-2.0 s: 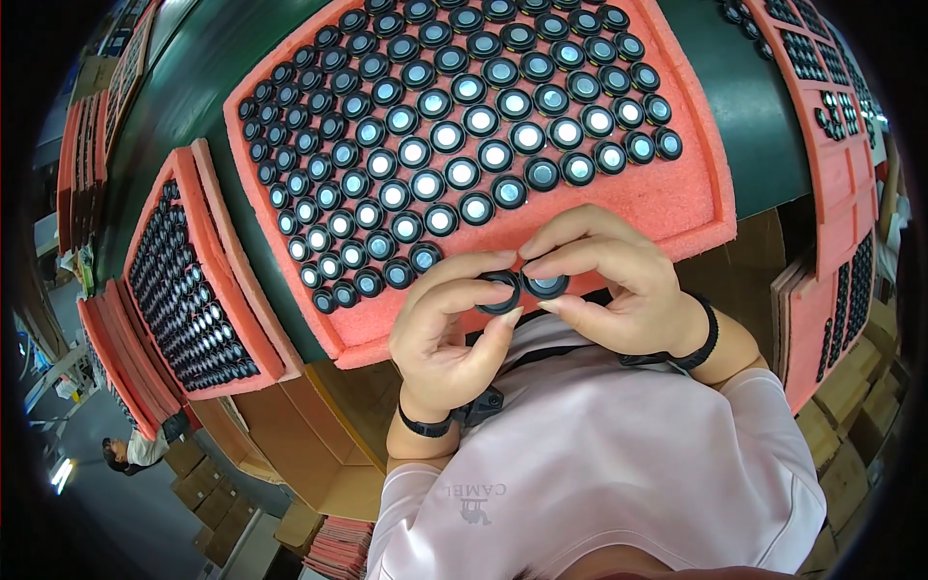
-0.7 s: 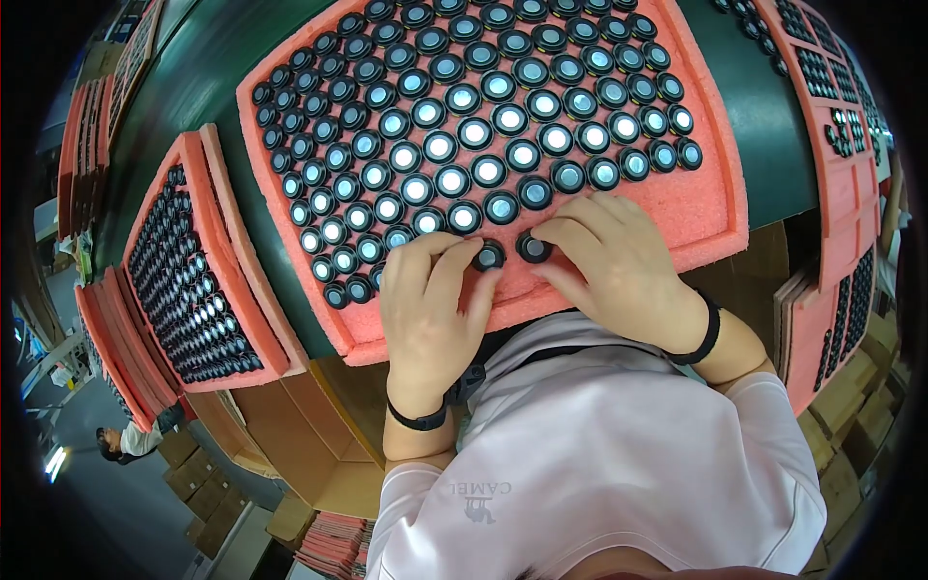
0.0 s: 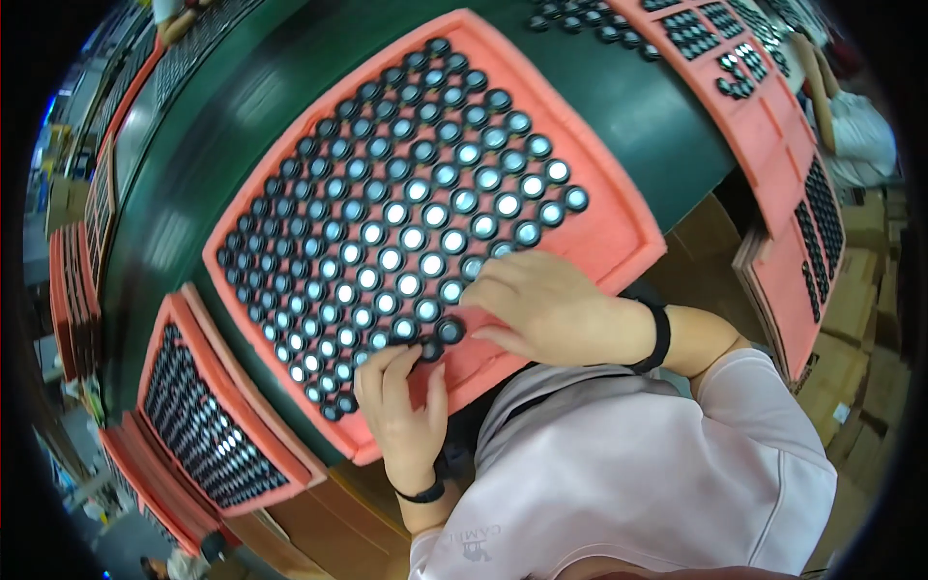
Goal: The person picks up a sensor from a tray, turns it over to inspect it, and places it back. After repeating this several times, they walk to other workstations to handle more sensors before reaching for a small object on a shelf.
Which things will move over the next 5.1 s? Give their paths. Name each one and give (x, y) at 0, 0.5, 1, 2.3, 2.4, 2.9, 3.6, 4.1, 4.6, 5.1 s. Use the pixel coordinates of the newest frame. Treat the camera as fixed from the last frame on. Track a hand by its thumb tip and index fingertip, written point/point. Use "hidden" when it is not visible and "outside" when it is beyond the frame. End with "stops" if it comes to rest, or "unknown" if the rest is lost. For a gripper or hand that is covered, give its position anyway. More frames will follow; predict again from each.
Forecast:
round black sensor: hidden (656, 53) (645, 93) (680, 279) (677, 286) (581, 332) (515, 350) (509, 355) (511, 363) (518, 364)
left hand: (436, 369)/(418, 348) (450, 371)/(442, 358) (462, 366)/(456, 351) (501, 424)/(501, 418) (503, 425)/(502, 416) (488, 412)/(479, 403) (476, 367)/(466, 355) (520, 371)/(488, 334) (521, 373)/(497, 334) (515, 377)/(497, 351)
right hand: (497, 325)/(483, 298) (659, 77)/(659, 57) (645, 101)/(648, 86) (681, 306)/(674, 263) (678, 312)/(670, 270) (591, 351)/(573, 325) (522, 365)/(509, 346) (525, 350)/(502, 349) (536, 357)/(518, 329) (535, 367)/(520, 346)

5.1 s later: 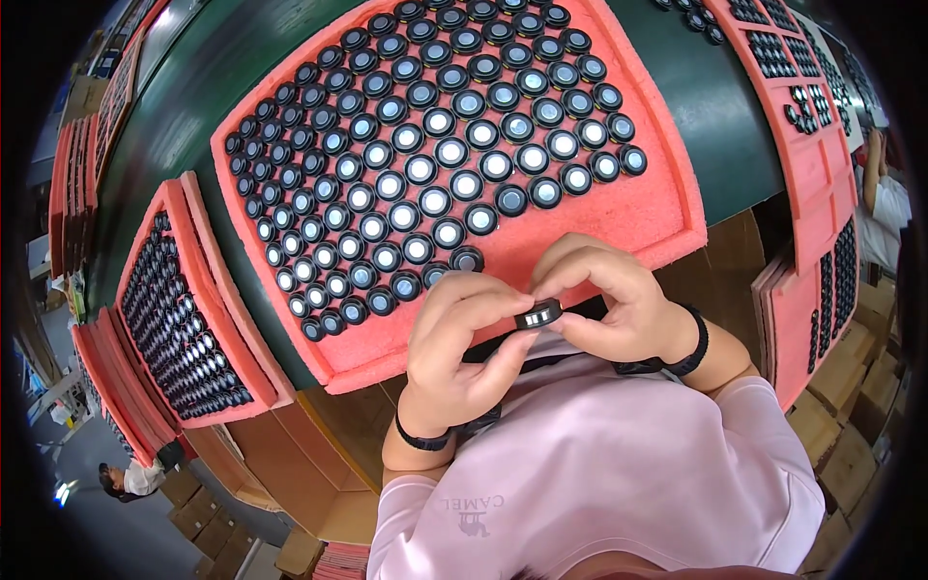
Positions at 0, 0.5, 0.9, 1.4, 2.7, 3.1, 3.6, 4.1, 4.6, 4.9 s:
round black sensor: (538, 315) (529, 307) hidden hidden (498, 249) stops
round black sensor: hidden hidden hidden hidden hidden hidden hidden (687, 25) (660, 82) (626, 145)
left hand: (530, 329)/(520, 294) (537, 332)/(514, 284) (527, 324)/(512, 279) (527, 324)/(512, 278) (479, 309)/(471, 289) (479, 316)/(471, 295) (476, 332)/(472, 315) (480, 328)/(479, 311) (498, 303)/(480, 271) (504, 311)/(481, 279)
right hand: (553, 323)/(545, 295) (554, 311)/(541, 294) (550, 320)/(543, 287) (552, 319)/(543, 289) (549, 255)/(537, 226) (710, 65)/(711, 45) (705, 43)/(705, 26) (678, 32)/(682, 13) (526, 307)/(488, 289) (520, 327)/(483, 319)

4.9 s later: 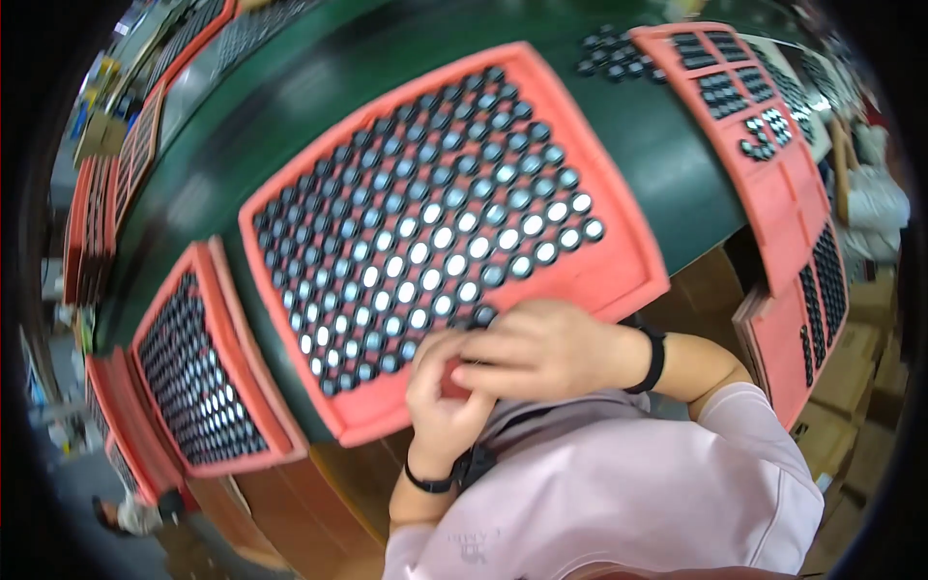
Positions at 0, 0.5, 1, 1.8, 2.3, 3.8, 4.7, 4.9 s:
round black sensor: (583, 216) (499, 366) (508, 364) (524, 323) (520, 330) stops
left hand: (491, 366)/(469, 339) (503, 366)/(489, 336) (497, 369)/(499, 331) (499, 368)/(473, 324) (497, 365)/(472, 323) (499, 370)/(477, 345) stops
right hand: (502, 376)/(470, 368) (517, 354)/(500, 351) (514, 378)/(501, 349) (529, 348)/(510, 302) (529, 354)/(508, 304) (528, 362)/(510, 331) stops

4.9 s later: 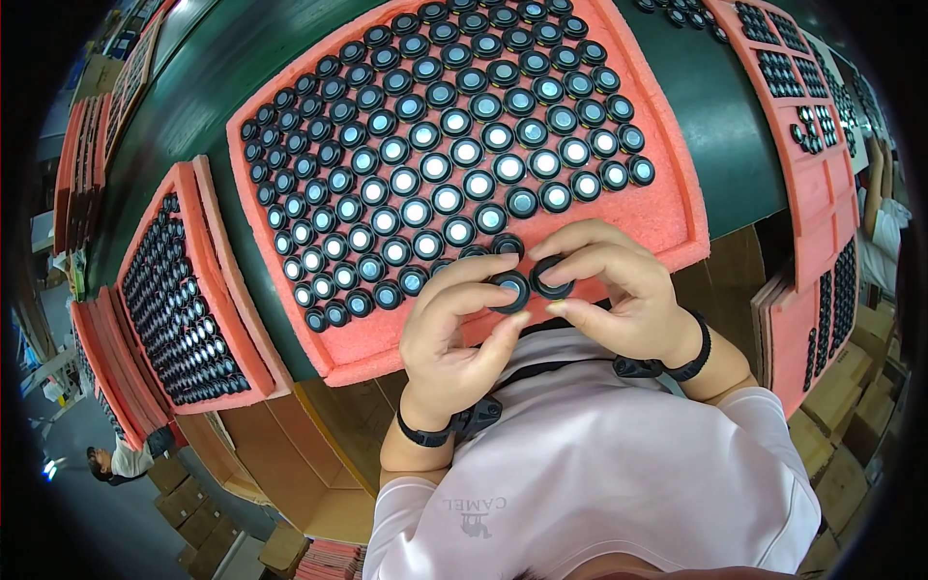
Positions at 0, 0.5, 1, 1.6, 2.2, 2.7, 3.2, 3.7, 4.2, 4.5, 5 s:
round black sensor: (508, 291) (504, 297) (550, 263) (537, 235) stops
round black sensor: (552, 277) (557, 276) (594, 245) (569, 230) stops
round black sensor: hidden hidden hidden hidden hidden hidden hidden (635, 122) (526, 277) (526, 281) (525, 288)
round black sensor: hidden hidden hidden hidden hidden hidden (644, 3) (656, 119) (547, 284) (530, 277) (533, 305)
left hand: (517, 314)/(502, 282) (517, 301)/(504, 275) (540, 281)/(540, 248) (528, 259)/(524, 217) (510, 292)/(506, 265) (490, 302)/(482, 283) (488, 308)/(480, 290) (529, 307)/(522, 276) (541, 312)/(534, 253) (542, 311)/(533, 256) (538, 304)/(531, 266)
right hand: (558, 304)/(549, 275) (559, 287)/(555, 260) (602, 260)/(600, 229) (582, 248)/(586, 222) (695, 106)/(697, 73) (683, 42)/(675, 18) (653, 14)/outside (656, 148)/(641, 96) (548, 295)/(537, 263) (547, 297)/(532, 282) (562, 301)/(538, 289)

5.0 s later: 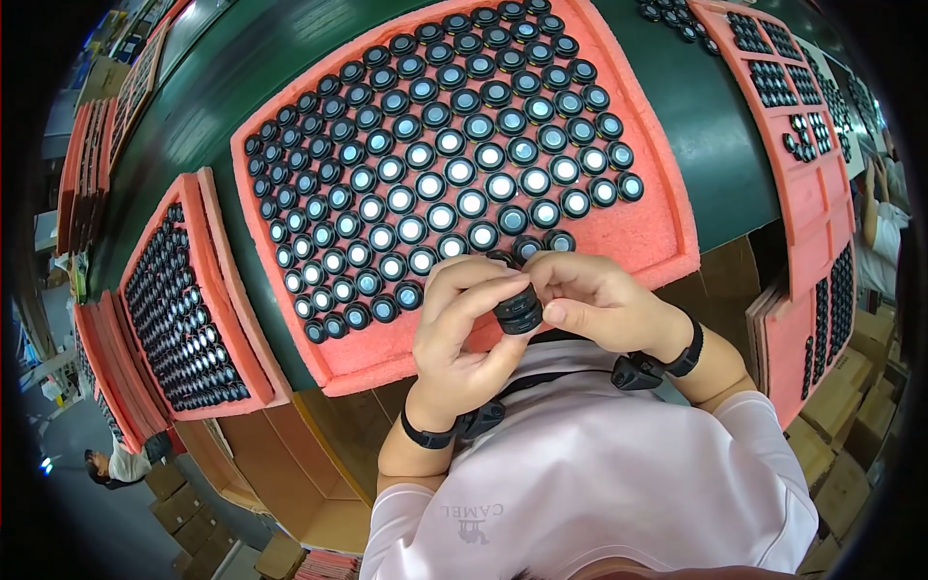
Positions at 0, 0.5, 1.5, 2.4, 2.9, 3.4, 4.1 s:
round black sensor: (522, 319) (532, 304) (552, 275) (556, 290) stops
left hand: (528, 318)/(520, 282) (520, 327)/(525, 280) (516, 315)/(490, 259) (516, 313)/(508, 286) (519, 317)/(500, 286) (516, 319)/(504, 294) (517, 309)/(497, 277)
right hand: (549, 315)/(527, 304) (532, 334)/(516, 274) (556, 309)/(542, 247) (553, 309)/(541, 278) (556, 314)/(540, 276) (552, 316)/(537, 279) (557, 291)/(546, 263)

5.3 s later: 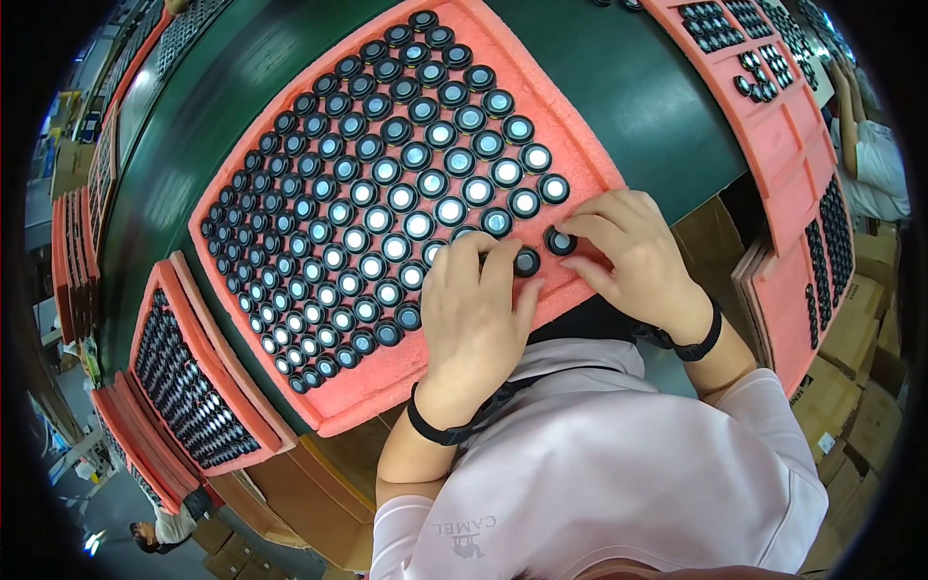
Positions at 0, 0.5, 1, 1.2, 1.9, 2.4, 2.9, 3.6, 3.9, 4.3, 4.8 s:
round black sensor: hidden hidden (634, 1) (635, 6) (580, 225) (499, 313) (493, 332) (492, 334) (490, 334) (483, 329) (483, 329)
left hand: (524, 278)/(518, 248) (513, 276)/(508, 240) (469, 332)/(456, 312) (450, 341)/(436, 326) (432, 338)/(422, 326) (459, 346)/(443, 331) (503, 343)/(480, 303) (492, 345)/(473, 317) (492, 350)/(470, 318) (489, 348)/(460, 311) (487, 345)/(461, 310)
right hand: (579, 256)/(574, 230) (571, 243)/(567, 216) (634, 23)/outside (634, 27)/(633, 7) (573, 251)/(570, 204) (506, 322)/(494, 301) (510, 322)/(487, 309) (515, 341)/(502, 315) (513, 345)/(502, 321) (509, 347)/(492, 322) (509, 343)/(491, 322)

